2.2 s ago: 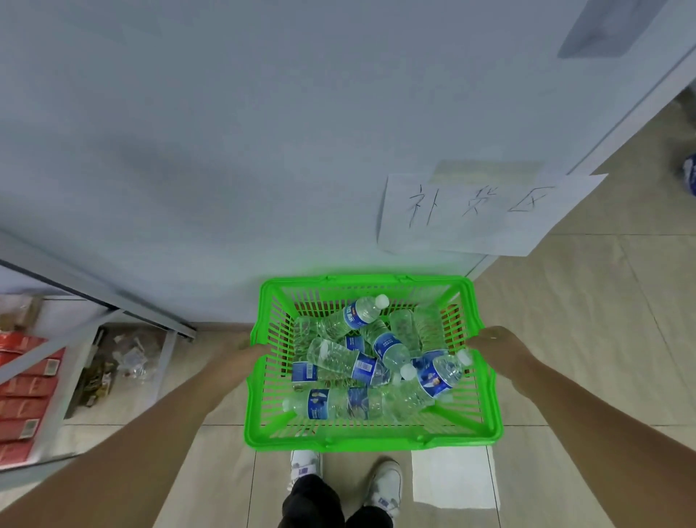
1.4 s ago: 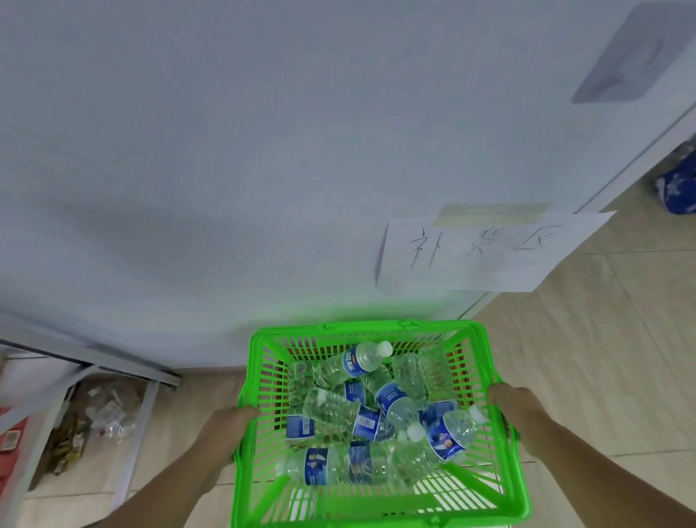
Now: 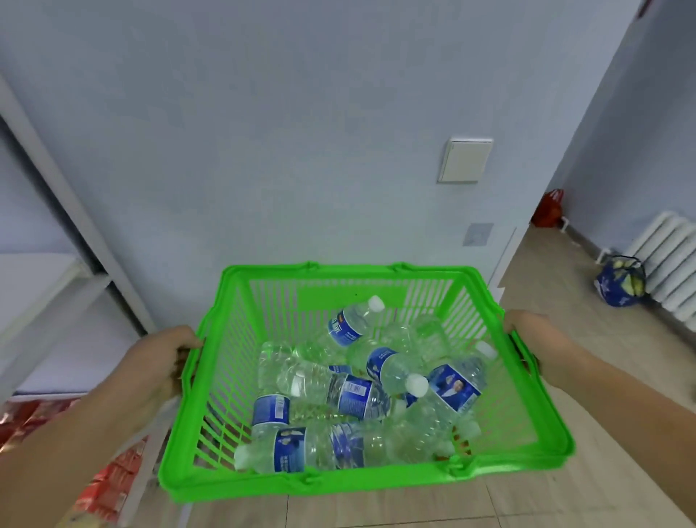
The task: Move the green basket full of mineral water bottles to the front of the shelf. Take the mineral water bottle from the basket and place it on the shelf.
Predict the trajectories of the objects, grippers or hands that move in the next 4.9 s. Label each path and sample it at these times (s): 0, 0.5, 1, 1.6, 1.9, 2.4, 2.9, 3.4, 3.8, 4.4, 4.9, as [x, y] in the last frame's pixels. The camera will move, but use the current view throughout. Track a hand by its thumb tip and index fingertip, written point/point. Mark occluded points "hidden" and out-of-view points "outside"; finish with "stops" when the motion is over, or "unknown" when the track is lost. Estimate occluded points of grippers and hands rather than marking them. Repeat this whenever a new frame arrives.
green plastic basket: [364, 379] [314, 472] outside hidden hidden hidden outside outside outside outside outside
blue-label water bottle: [444, 401] [444, 401] [444, 401] [444, 401] [444, 401] [444, 401] [444, 401] [444, 401] [444, 401] outside outside
right hand: [505, 332]/[502, 338] [487, 428]/[493, 443] outside outside outside outside outside outside outside outside outside

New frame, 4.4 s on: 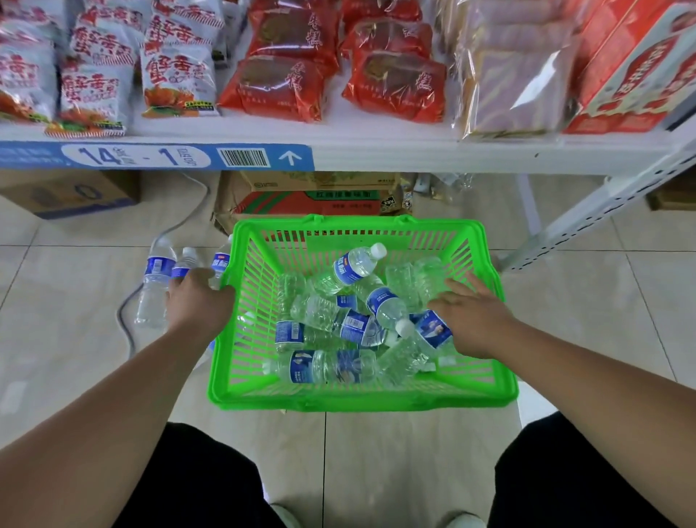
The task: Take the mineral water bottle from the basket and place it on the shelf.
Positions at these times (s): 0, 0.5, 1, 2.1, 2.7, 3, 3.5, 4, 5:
blue-label water bottle: [424, 337] [411, 364] hidden hidden hidden hidden hidden hidden hidden
left hand: [228, 291]/[222, 287] [315, 331]/[316, 316] [561, 213]/[460, 9] unknown
right hand: [460, 327]/[429, 297] [432, 359]/[437, 327] unknown

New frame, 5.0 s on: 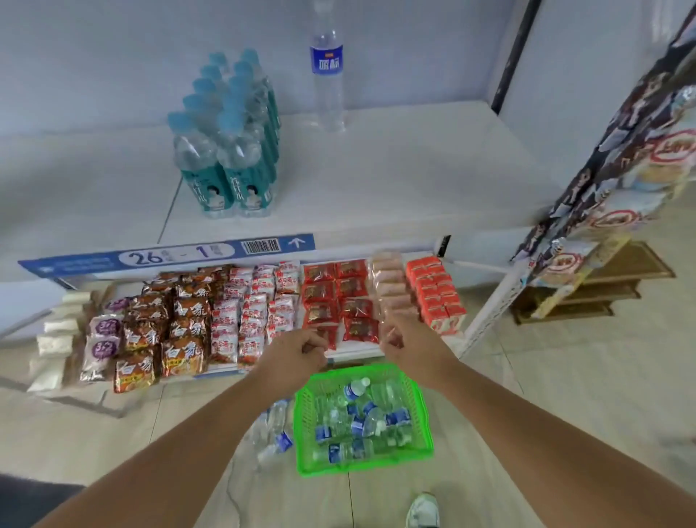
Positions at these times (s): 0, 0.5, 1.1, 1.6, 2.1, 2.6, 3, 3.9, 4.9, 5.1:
blue-label water bottle: hidden hidden [373, 421] [368, 403] [356, 354] [354, 295] [396, 186] [384, 122] [369, 91] [370, 92]
left hand: [322, 350]/[329, 351] [327, 383]/[335, 384] [354, 433]/[359, 433] [350, 419]/[355, 411] [353, 386]/[349, 348] [358, 354]/[352, 305] [418, 247]/[375, 216] [401, 151]/[375, 131] [383, 119]/[359, 115] [383, 121]/[360, 117]
right hand: [382, 345]/[380, 335] [396, 397]/[395, 393] [380, 435]/[388, 425] [376, 392]/[382, 385] [359, 325]/[363, 323] [348, 235]/[329, 241] [362, 146]/[386, 131] [380, 68]/[385, 62] [364, 43]/[368, 37] [366, 44]/[375, 46]

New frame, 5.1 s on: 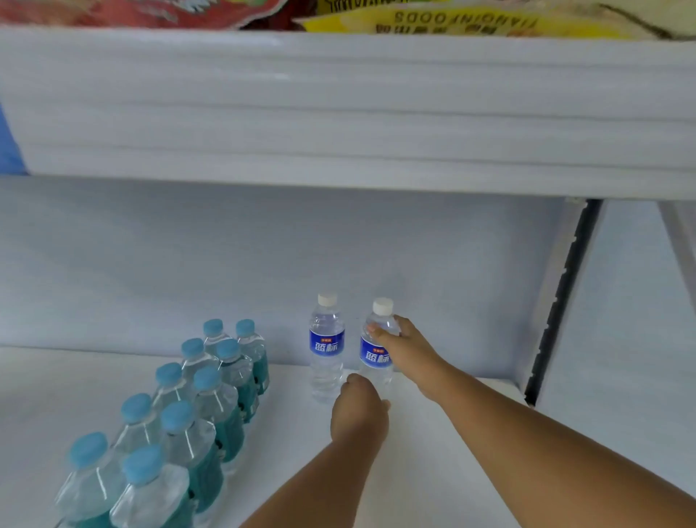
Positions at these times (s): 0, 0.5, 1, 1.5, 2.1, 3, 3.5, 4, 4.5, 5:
left hand: [384, 397]/[359, 384] [349, 473]/[343, 474] outside outside outside outside outside unknown
right hand: [367, 325]/[382, 318] [382, 397]/[392, 401] outside outside outside outside outside unknown

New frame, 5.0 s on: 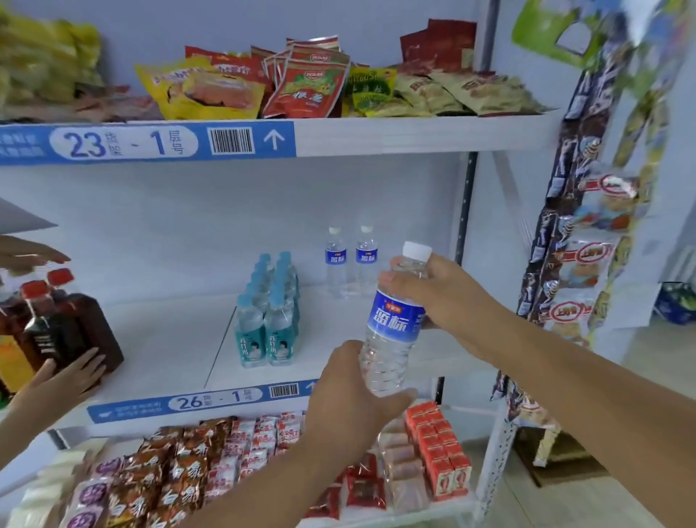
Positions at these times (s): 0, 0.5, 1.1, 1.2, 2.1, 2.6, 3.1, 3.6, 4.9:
blue-label water bottle: [395, 321] [420, 282] [406, 265] [405, 262] [397, 262] [392, 264] stops
left hand: [420, 387]/[379, 352] [429, 320]/[406, 303] [415, 291]/[399, 284] [413, 288]/[398, 282] [406, 284]/[396, 286] [379, 288]/[383, 290] [378, 288]/[381, 290] [379, 312]/[383, 312] outside
right hand: [381, 274]/[389, 267] [406, 259]/[405, 252] [400, 240]/[403, 240] [399, 238]/[403, 239] [395, 233]/[399, 232] [391, 233]/[396, 231] [390, 230]/[399, 233] [405, 268]/[409, 271] [395, 527]/outside

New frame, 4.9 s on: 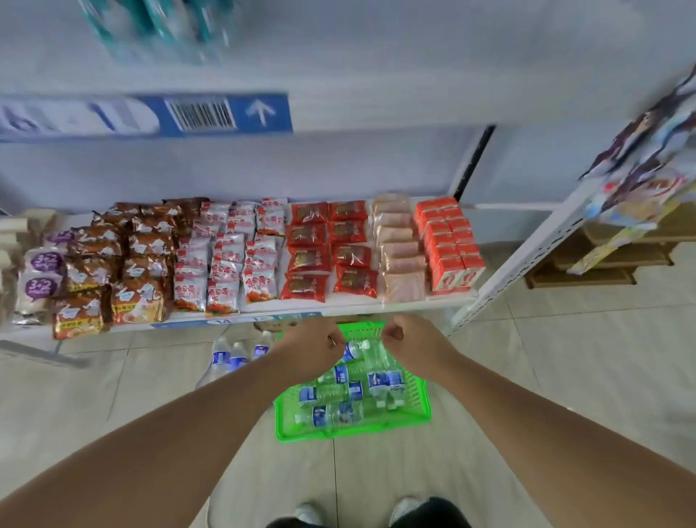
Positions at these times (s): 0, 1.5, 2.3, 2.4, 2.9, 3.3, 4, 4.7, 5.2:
blue-label water bottle: [328, 415] [345, 411] [353, 381] [357, 372] [367, 347] [381, 299] outside outside outside
left hand: [342, 342]/[344, 346] [324, 426]/[321, 426] [354, 389]/[348, 371] [357, 404]/[350, 379] [369, 378]/[366, 362] [385, 357]/[380, 328] [515, 157]/[474, 99] outside outside
right hand: [383, 335]/[384, 340] [361, 398]/[358, 394] [350, 369]/[351, 363] [356, 360]/[355, 361] [365, 336]/[366, 327] [379, 271]/[375, 272] outside outside outside

